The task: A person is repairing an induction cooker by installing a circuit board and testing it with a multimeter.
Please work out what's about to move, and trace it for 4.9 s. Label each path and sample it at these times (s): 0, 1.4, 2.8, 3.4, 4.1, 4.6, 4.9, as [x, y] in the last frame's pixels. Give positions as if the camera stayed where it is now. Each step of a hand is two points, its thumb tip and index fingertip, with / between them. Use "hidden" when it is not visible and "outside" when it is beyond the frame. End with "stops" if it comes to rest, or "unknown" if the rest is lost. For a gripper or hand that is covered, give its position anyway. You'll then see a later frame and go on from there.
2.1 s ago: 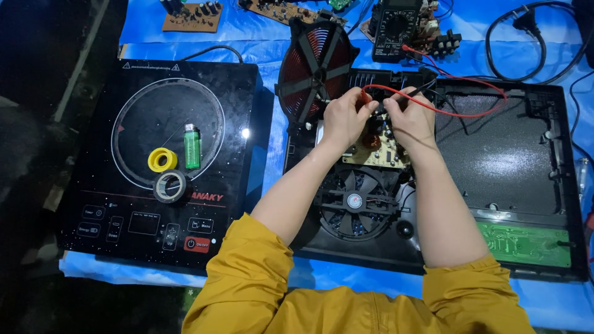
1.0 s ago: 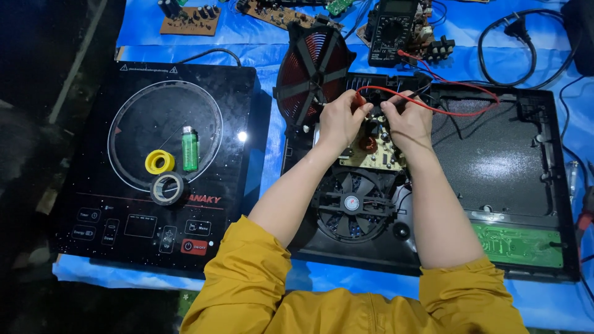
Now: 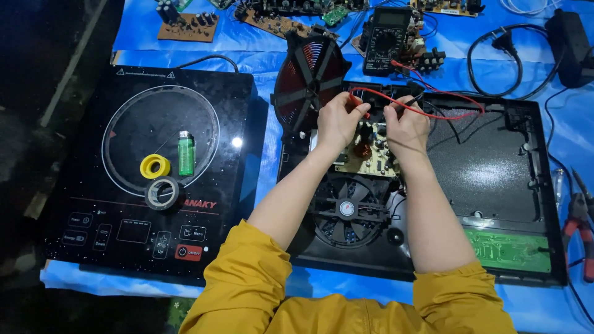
red multimeter probe: [357, 104] [372, 105] [378, 104] [381, 105] [376, 104] stops
black multimeter probe: [406, 106] [418, 103] [417, 104] [417, 104] [435, 103] [422, 105] [420, 106]
left hand: [367, 104]/[360, 104] [379, 106]/[379, 105] [384, 104]/[387, 106] [388, 107]/[384, 110] [385, 106]/[384, 103] [384, 111]/[383, 112] [382, 110]/[382, 113]
right hand: [389, 109]/[393, 110] [404, 106]/[409, 101] [403, 108]/[404, 106] [403, 106]/[403, 103] [424, 101]/[425, 96] [411, 107]/[411, 104] [411, 110]/[410, 105]

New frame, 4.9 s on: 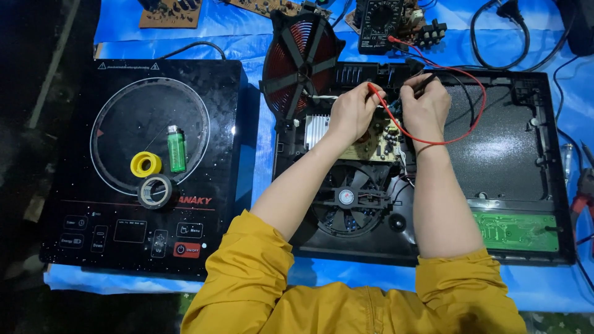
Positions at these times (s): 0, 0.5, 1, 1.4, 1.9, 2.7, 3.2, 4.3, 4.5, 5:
red multimeter probe: [373, 89] [387, 97] [387, 102] [380, 95] [381, 98] [379, 99] [380, 99] [377, 96] stops
black multimeter probe: [420, 85] [436, 85] [433, 86] [427, 87] [429, 99] [425, 101] [425, 101] [419, 102] [417, 103] [413, 105]
left hand: [380, 92]/[380, 95] [394, 101]/[390, 103] [392, 109]/[389, 106] [390, 101]/[383, 101] [392, 104]/[382, 102] [392, 103]/[384, 101] [392, 105]/[384, 101] [385, 101]/[382, 100] stops
right hand: [411, 89]/[409, 85] [428, 88]/[425, 80] [425, 91]/[421, 83] [418, 90]/[417, 86] [416, 98]/[417, 100] [416, 101]/[417, 100] [414, 101]/[415, 100] [404, 100]/[408, 100] [401, 101]/[405, 100] [396, 104]/[400, 102]

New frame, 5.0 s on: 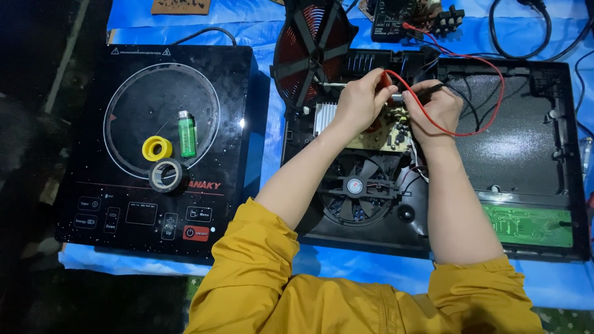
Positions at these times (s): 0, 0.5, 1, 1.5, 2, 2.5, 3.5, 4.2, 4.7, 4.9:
black multimeter probe: [425, 93] [430, 90] [426, 92] [433, 93] [426, 93] [426, 93] [416, 98] [436, 87] stops
left hand: [395, 87]/[390, 87] [393, 86]/[387, 87] [393, 89]/[387, 89] [392, 84]/[385, 85] [392, 82]/[386, 86] [390, 82]/[384, 84] [391, 98]/[383, 97] [389, 85]/[387, 83] stops
right hand: [407, 92]/[412, 90] [415, 89]/[417, 87] [406, 91]/[410, 89] [417, 87]/[419, 88] [408, 92]/[411, 89] [407, 92]/[411, 89] [395, 101]/[400, 96] [419, 86]/[421, 79] [421, 85]/[420, 81] [424, 86]/[422, 83]

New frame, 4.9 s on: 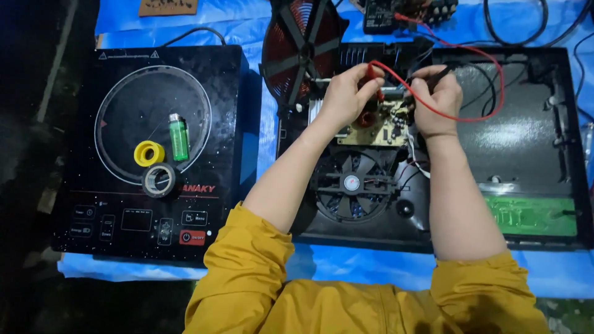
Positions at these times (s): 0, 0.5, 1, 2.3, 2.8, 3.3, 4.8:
red multimeter probe: [374, 78] [383, 81] [384, 82] [392, 85] [397, 99] [395, 95] [392, 90]
black multimeter probe: [432, 80] [429, 81] stops
left hand: [382, 81]/[382, 72] [390, 88]/[393, 83] [392, 90]/[394, 83] [395, 94]/[396, 80] [404, 102]/[393, 103] [402, 102]/[390, 101] [399, 98]/[391, 96]
right hand: [419, 78]/[416, 76] [413, 83]/[411, 80] [408, 82]/[408, 81] [403, 84]/[405, 82] [405, 89]/[402, 88] [406, 88]/[404, 84] [408, 87]/[405, 84]

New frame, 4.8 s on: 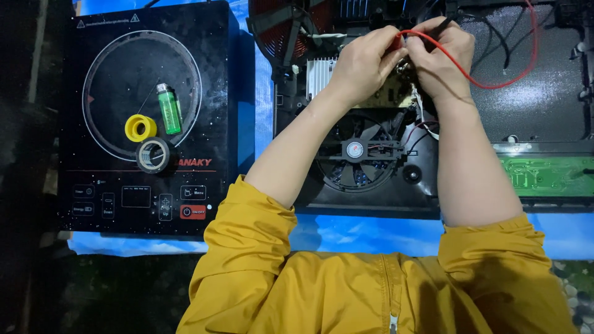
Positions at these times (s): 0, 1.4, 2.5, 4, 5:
right hand: [415, 38]/[411, 34] [408, 43]/[405, 47] [407, 46]/[401, 48] [412, 44]/[404, 41] [428, 36]/[423, 30]

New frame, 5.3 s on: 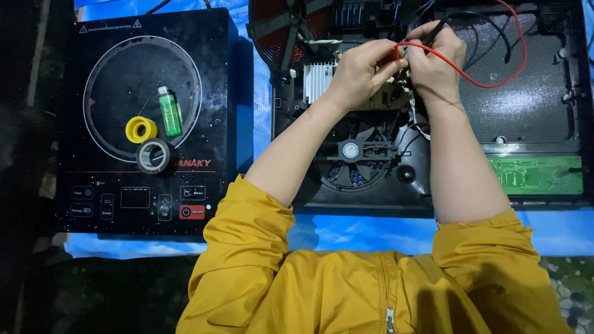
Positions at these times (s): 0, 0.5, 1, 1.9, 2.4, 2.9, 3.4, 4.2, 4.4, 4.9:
black multimeter probe: [432, 34] [440, 33] [433, 35] [435, 33] [442, 31] [443, 32] [445, 30] [443, 31] [442, 32] [435, 33]
left hand: [404, 62]/[399, 59] [398, 56]/[399, 48] [399, 56]/[396, 49] [394, 50]/[399, 44] [396, 55]/[400, 46] [396, 57]/[402, 46] [401, 59]/[407, 51] stops
right hand: [416, 44]/[411, 39] [424, 31]/[417, 33] [415, 37]/[410, 37] [420, 35]/[416, 35] [429, 33]/[422, 30] [428, 34]/[424, 30] [435, 34]/[432, 24] [430, 37]/[426, 30] [427, 37]/[424, 30] [420, 43]/[416, 37]

